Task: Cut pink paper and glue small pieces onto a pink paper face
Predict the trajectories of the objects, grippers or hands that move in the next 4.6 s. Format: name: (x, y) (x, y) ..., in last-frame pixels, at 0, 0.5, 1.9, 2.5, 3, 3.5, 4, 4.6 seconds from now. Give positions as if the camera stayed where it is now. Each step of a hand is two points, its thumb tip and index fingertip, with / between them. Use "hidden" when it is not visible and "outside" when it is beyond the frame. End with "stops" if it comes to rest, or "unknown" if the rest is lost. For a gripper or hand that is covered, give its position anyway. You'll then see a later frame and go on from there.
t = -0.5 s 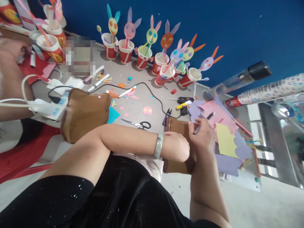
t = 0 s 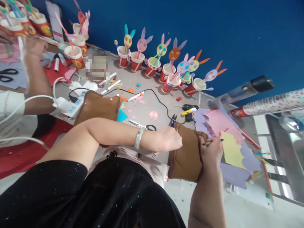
clear pen with black grip: (212, 142) (229, 146) (171, 130) (169, 123) (169, 122) (172, 121) (177, 122) (178, 121)
brown cushion: (186, 153) (199, 157) (199, 143) stops
left hand: (168, 140)/(169, 143) (154, 131)/(158, 126) (154, 143)/(162, 126) (151, 141)/(159, 124) (154, 139)/(157, 121) (153, 139)/(156, 121) (153, 138)/(157, 121) (153, 136)/(156, 119)
right hand: (199, 137)/(206, 140) (212, 139)/(222, 146) (169, 122)/(166, 123) (167, 124)/(160, 123) (167, 124)/(160, 122) (169, 123)/(163, 121) (172, 117)/(169, 112) (168, 117)/(169, 117)

